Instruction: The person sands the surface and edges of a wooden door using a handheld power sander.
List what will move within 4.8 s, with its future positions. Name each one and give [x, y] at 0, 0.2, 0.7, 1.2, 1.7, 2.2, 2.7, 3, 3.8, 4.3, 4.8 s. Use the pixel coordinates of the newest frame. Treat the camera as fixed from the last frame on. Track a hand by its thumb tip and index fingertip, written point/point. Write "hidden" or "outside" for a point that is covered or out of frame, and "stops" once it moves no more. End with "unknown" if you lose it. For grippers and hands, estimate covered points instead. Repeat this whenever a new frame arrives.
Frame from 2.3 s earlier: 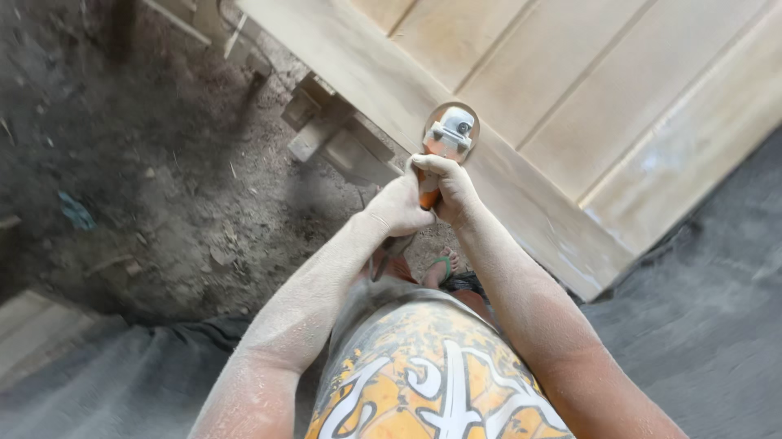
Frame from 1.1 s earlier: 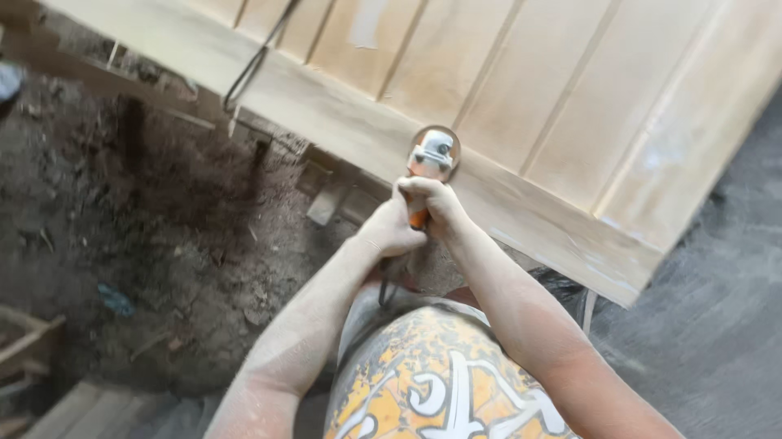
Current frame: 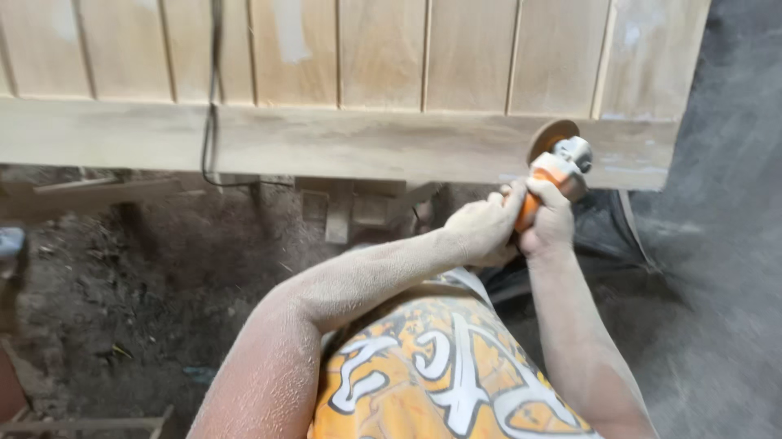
orange angle grinder with sanding disc: [549, 178] [563, 185] [417, 182] [376, 169] [432, 168] [385, 167] [394, 166] [465, 171] [441, 165] [378, 161] [448, 168]
left hand: [509, 251]/[514, 185] [488, 242]/[500, 196] [192, 89]/[161, 61] [176, 72]/[136, 36] stops
right hand: [529, 186]/[525, 176] [551, 190]/[556, 172] [396, 198]/[416, 185] [349, 177]/[375, 174] [410, 173]/[427, 170] [358, 173]/[381, 170] [366, 183]/[391, 177] [441, 179]/[462, 173] [421, 172]/[436, 169] [353, 174]/[373, 173] [425, 177]/[446, 176]

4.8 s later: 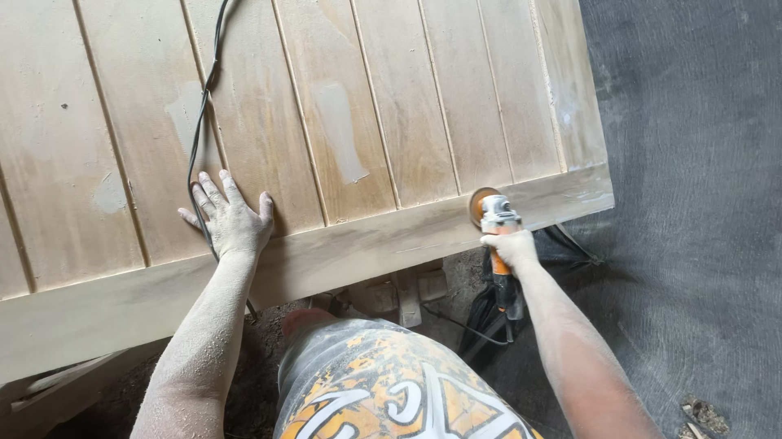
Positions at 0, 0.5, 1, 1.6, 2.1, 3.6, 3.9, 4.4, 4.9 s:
orange angle grinder with sanding disc: [500, 230] [454, 235] [468, 229] [510, 222] [415, 242] [373, 249] [462, 228] [574, 207] [537, 234]
left hand: [265, 197]/[218, 172] [265, 197]/[220, 173] [264, 196]/[219, 172] [266, 197]/[220, 173] [265, 200]/[220, 174] [257, 194]/[226, 177] [263, 200]/[226, 173] [281, 257]/[248, 237] [295, 255]/[257, 232]
right hand: [484, 241]/[496, 236] [435, 249]/[444, 241] [453, 248]/[465, 240] [492, 231]/[502, 228] [405, 261]/[417, 248] [370, 274]/[380, 252] [454, 248]/[463, 239] [562, 222]/[567, 218] [523, 245]/[531, 239]

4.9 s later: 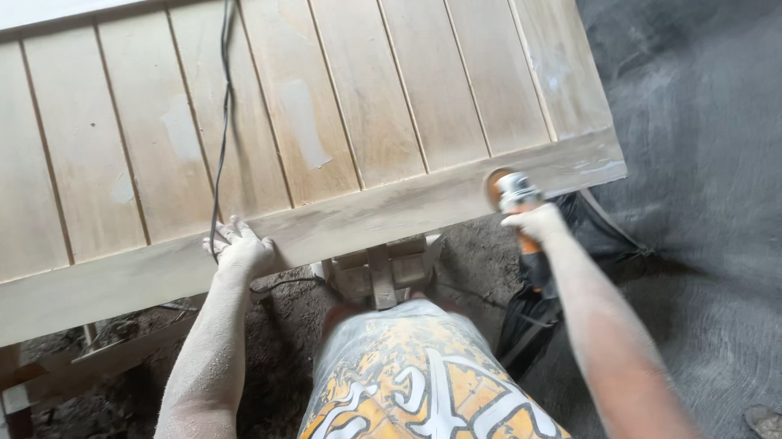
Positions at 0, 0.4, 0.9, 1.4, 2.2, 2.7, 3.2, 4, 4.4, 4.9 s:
orange angle grinder with sanding disc: [523, 210] [386, 237] [448, 347] [581, 434] [698, 386] [775, 256] [768, 86] outside outside outside
black power cord: [224, 140] [244, 153] [215, 165] [247, 132] [413, 150] [491, 76] [504, 18] [541, 41] outside outside
left hand: [265, 236]/[232, 217] [265, 247]/[229, 218] [222, 280]/[191, 263] [274, 273]/[270, 280] [516, 285]/[515, 285] [617, 151]/[613, 141] [619, 145]/[613, 113] [661, 71]/[639, 65] outside outside
right hand: [506, 223]/[520, 216] [380, 260]/[389, 243] [440, 344]/[441, 328] [589, 437]/[587, 414] [707, 383]/[692, 367] [781, 254]/[768, 242] [771, 82]/[754, 76] outside outside outside

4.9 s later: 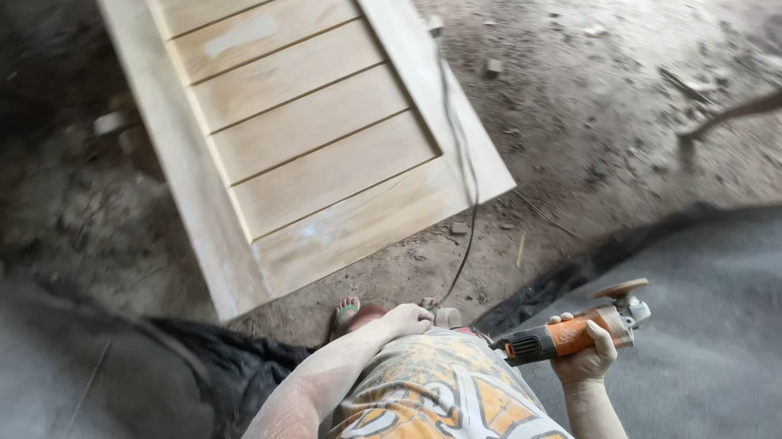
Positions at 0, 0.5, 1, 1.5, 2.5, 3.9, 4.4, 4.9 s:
orange angle grinder with sanding disc: [583, 330] [485, 254] [512, 255] [628, 242] [691, 162] [339, 251] [389, 219] [299, 256]
black power cord: [470, 177] [444, 131] [444, 131] [462, 110] [596, 189] hidden hidden hidden
left hand: [428, 326]/[430, 326] [374, 325]/[373, 319] [369, 260]/[364, 241] [487, 182]/[474, 156] [494, 215]/[494, 208] [334, 297]/[324, 261] [388, 286]/[374, 249] [344, 297]/[300, 290]
right hand: [590, 325]/[579, 311] [483, 251]/[475, 245] [512, 249]/[509, 237] [633, 234]/[621, 228] [676, 166]/[686, 148] [359, 268]/[362, 260] [384, 230]/[388, 228] [305, 272]/[304, 279]

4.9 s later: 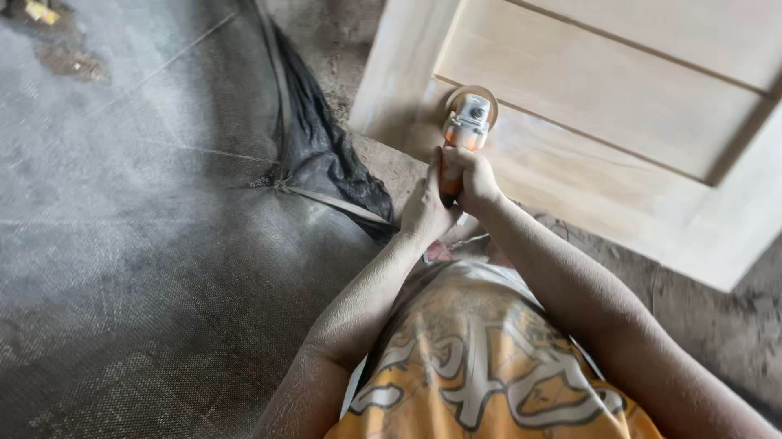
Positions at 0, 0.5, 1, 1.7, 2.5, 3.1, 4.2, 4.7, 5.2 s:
orange angle grinder with sanding disc: [462, 138] [420, 123] [543, 168] [690, 225] [690, 224] [471, 137] [679, 226] [740, 268] [583, 212]
left hand: [460, 214]/[431, 168] [420, 192]/[391, 132] [526, 241]/[510, 177] [654, 288]/[651, 220] [641, 285]/[654, 219] [465, 211]/[439, 155] [648, 294]/[637, 230] [686, 324]/[691, 263] [572, 277]/[551, 216]
right hand: [452, 158]/[444, 160] [406, 133]/[403, 133] [521, 178]/[517, 175] [668, 231]/[661, 222] [670, 229]/[657, 220] [455, 152]/[450, 148] [658, 236]/[647, 229] [720, 272]/[708, 259] [563, 222]/[554, 219]

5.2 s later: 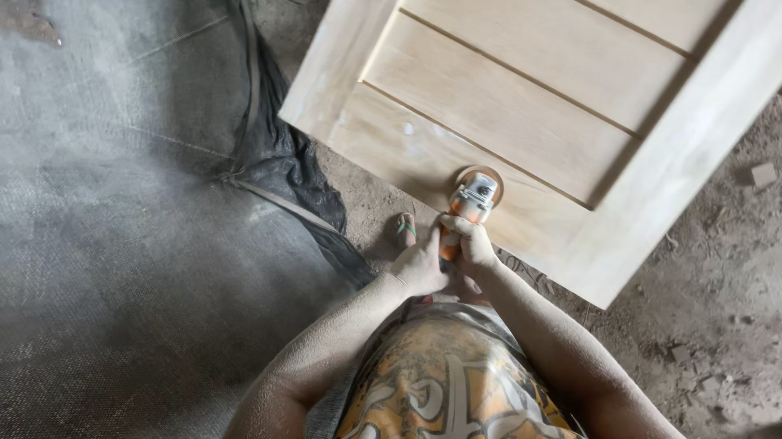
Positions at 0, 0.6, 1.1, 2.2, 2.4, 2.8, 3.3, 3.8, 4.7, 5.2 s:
orange angle grinder with sanding disc: [466, 211] [326, 134] [440, 201] [462, 254] [399, 221] [321, 149] [442, 226] [585, 298] [320, 145] [404, 193]
left hand: [453, 271]/[437, 211] [339, 200]/[305, 150] [438, 263]/[415, 207] [452, 317]/[432, 254] [396, 280]/[377, 228] [336, 213]/[299, 165] [430, 288]/[408, 234] [536, 346]/[545, 289] [331, 215]/[298, 164] [404, 261]/[374, 204]
right hand: [448, 218]/[443, 216] [312, 149]/[314, 150] [425, 208]/[426, 209] [444, 264]/[440, 255] [384, 232]/[383, 227] [307, 164]/[305, 167] [423, 236]/[422, 230] [565, 296]/[557, 289] [308, 163]/[308, 162] [386, 206]/[385, 203]

